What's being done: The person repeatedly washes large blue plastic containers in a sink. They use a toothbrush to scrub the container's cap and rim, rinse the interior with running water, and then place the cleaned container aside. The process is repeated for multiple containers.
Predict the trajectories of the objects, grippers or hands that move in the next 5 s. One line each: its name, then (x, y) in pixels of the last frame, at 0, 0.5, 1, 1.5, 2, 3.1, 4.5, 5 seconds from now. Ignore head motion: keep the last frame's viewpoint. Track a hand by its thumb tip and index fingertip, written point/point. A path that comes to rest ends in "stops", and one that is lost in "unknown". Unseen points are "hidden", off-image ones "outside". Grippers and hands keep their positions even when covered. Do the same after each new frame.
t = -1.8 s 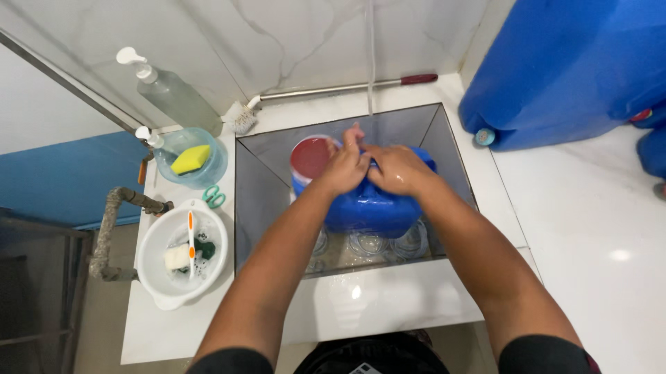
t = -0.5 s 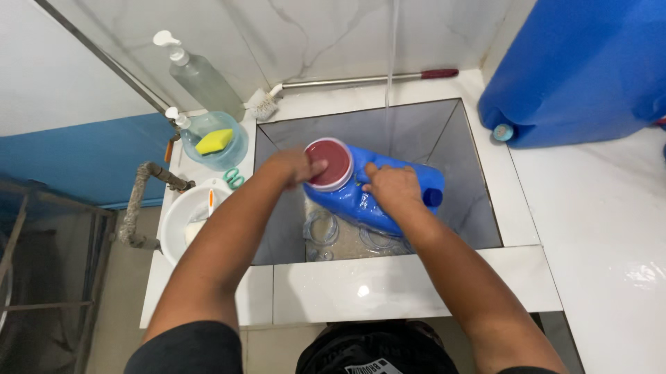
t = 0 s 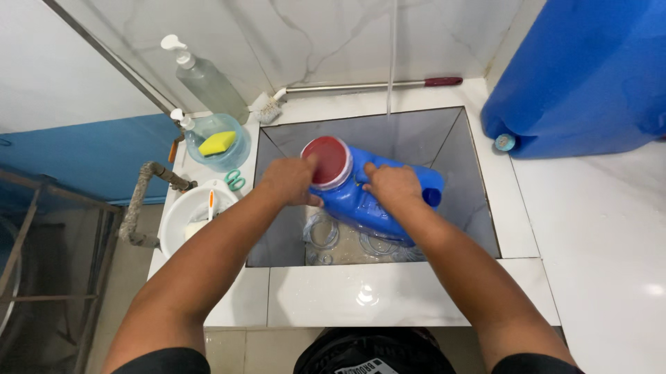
blue plastic container marked L-R: (373, 199) (372, 185) (371, 171) (383, 185) (367, 174) (390, 174) (359, 186) (375, 180)
red screw cap: (326, 161) (283, 271) (258, 266) stops
orange and white toothbrush: (211, 205) (211, 205) (211, 205) (211, 205) (209, 233) (393, 141) (406, 131) (402, 103)
left hand: (310, 216)/(316, 173) (299, 286)/(280, 220) (360, 172)/(344, 156) (380, 192)/(380, 158) (374, 215)/(353, 180) (412, 168)/(390, 157) (331, 190)/(324, 165) (356, 183)/(320, 140)
right hand: (365, 189)/(374, 173) (375, 165)/(387, 151) (376, 111)/(370, 106) (350, 117)/(349, 115) (240, 215)/(232, 216) (400, 141)/(397, 135) (413, 135)/(409, 130) (366, 110)/(376, 110)

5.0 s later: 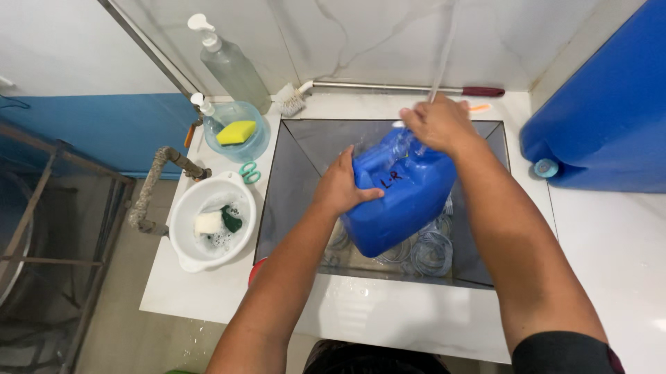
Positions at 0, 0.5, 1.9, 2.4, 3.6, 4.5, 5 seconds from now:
blue plastic container marked L-R: (401, 194) (405, 187) (384, 197) (378, 189) (381, 189) (360, 96) (394, 126)
orange and white toothbrush: (445, 115) (398, 144) (410, 102) (419, 122) (213, 216) stops
left hand: (381, 195)/(346, 143) (387, 195)/(352, 143) (399, 167)/(392, 157) (369, 141)/(350, 138) (369, 198)/(359, 166) (222, 159)/(271, 156) (238, 160)/(265, 145)
right hand: (401, 116)/(412, 117) (371, 154)/(387, 151) (387, 113)/(396, 108) (413, 117)/(405, 105) (377, 94)/(375, 86) outside (423, 143)/(416, 150)

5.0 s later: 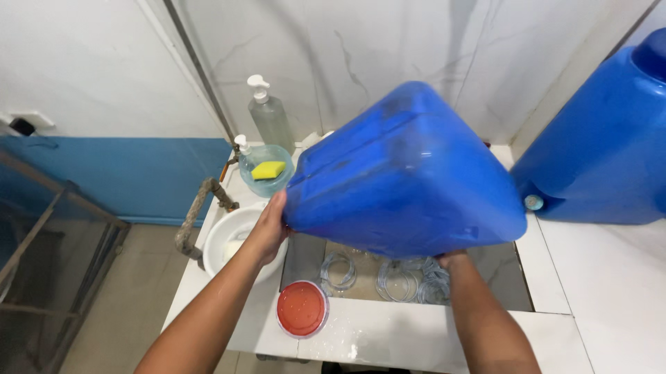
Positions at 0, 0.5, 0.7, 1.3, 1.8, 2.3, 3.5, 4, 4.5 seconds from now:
blue plastic container marked L-R: (404, 175) (388, 173) (431, 200) (426, 211) (426, 214) (424, 209) (417, 211) (373, 182) (414, 194)
left hand: (283, 192)/(297, 185) (340, 221)/(295, 158) (396, 235)/(368, 171) (427, 235)/(408, 172) (426, 237)/(414, 173) (425, 236)/(414, 172) (422, 228)/(404, 163) (335, 189)/(299, 149) (375, 218)/(345, 152)
right hand: (424, 191)/(417, 197) (487, 202)/(492, 205) (476, 126)/(472, 125) (410, 166)/(414, 146) (408, 163)/(413, 152) (419, 148)/(423, 134) (412, 149)/(411, 138) (441, 111)/(435, 109) (498, 208)/(479, 221)

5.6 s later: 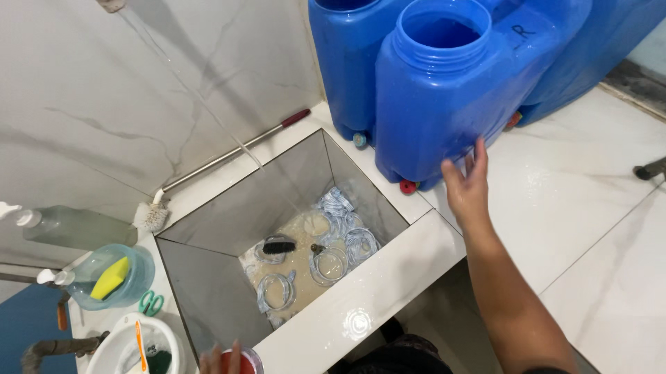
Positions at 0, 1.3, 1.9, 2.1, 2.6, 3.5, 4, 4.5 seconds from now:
blue plastic container marked L-R: (463, 93) (431, 159) stops
red screw cap: (237, 364) (261, 132) (199, 242) (185, 265) (196, 275) (247, 317) (206, 264) (200, 252)
green-handled scissors: (150, 304) (150, 304) (150, 304) (150, 304) (150, 304) (170, 291) (202, 259) (208, 250)
white plastic seal strip: hidden hidden (191, 248) (183, 270) (200, 275) (243, 310) (198, 260) (197, 241)
left hand: (244, 353)/(241, 327) (245, 133)/(246, 136) (206, 245)/(209, 238) (198, 259)/(206, 256) (209, 267)/(220, 266) (250, 309)/(238, 303) (216, 268)/(210, 262) (218, 254)/(209, 240)
right hand: (448, 166)/(479, 148) (326, 215)/(331, 198) (232, 254)/(238, 242) (223, 264)/(224, 258) (229, 276)/(229, 273) (180, 286)/(174, 283) (234, 260)/(214, 235) (249, 249)/(229, 223)

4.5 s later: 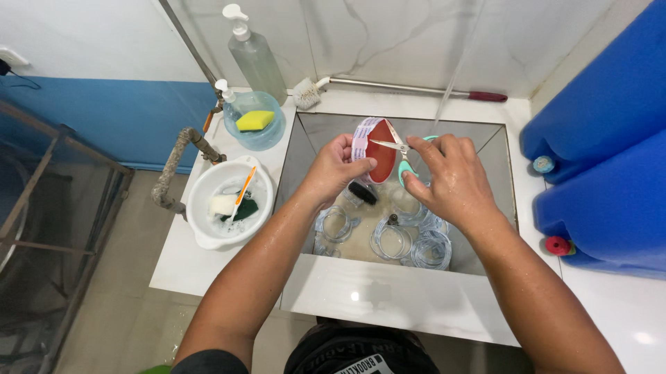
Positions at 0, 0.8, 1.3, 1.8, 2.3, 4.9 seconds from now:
red screw cap: (376, 150) (356, 192) (357, 171) (357, 151) (350, 136) hidden
green-handled scissors: (404, 153) (367, 134) (280, 162) (265, 153) stops
white plastic seal strip: (361, 138) (354, 188) (360, 168) (365, 148) (375, 171) hidden
left hand: (372, 161)/(367, 144) (363, 203)/(361, 190) (345, 235)/(341, 225) (371, 169)/(366, 159) (345, 135)/(346, 126) (440, 289)/(435, 258)
right hand: (407, 176)/(410, 142) (352, 155)/(362, 130) (280, 171)/(267, 159) (370, 156)/(374, 154) (385, 200)/(385, 202) (584, 119)/(606, 102)

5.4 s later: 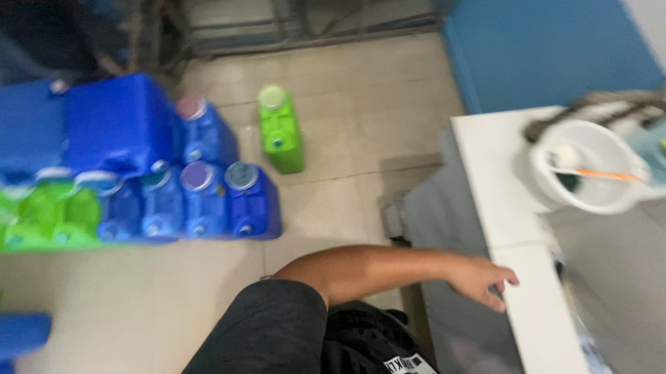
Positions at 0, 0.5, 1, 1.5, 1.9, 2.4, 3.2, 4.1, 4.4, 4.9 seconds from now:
orange and white toothbrush: (595, 175) (595, 175) (595, 175) (595, 175) (595, 175) (595, 175) (595, 175) (595, 175) (652, 204) outside
dark blue plastic container with sealed cap: (253, 203) (253, 203) (253, 203) (255, 232) (408, 140) outside outside outside outside outside
left hand: (499, 308)/(514, 281) (335, 143)/(332, 125) (234, 205)/(229, 187) (203, 209)/(195, 195) (307, 100)/(308, 62) outside outside outside outside outside

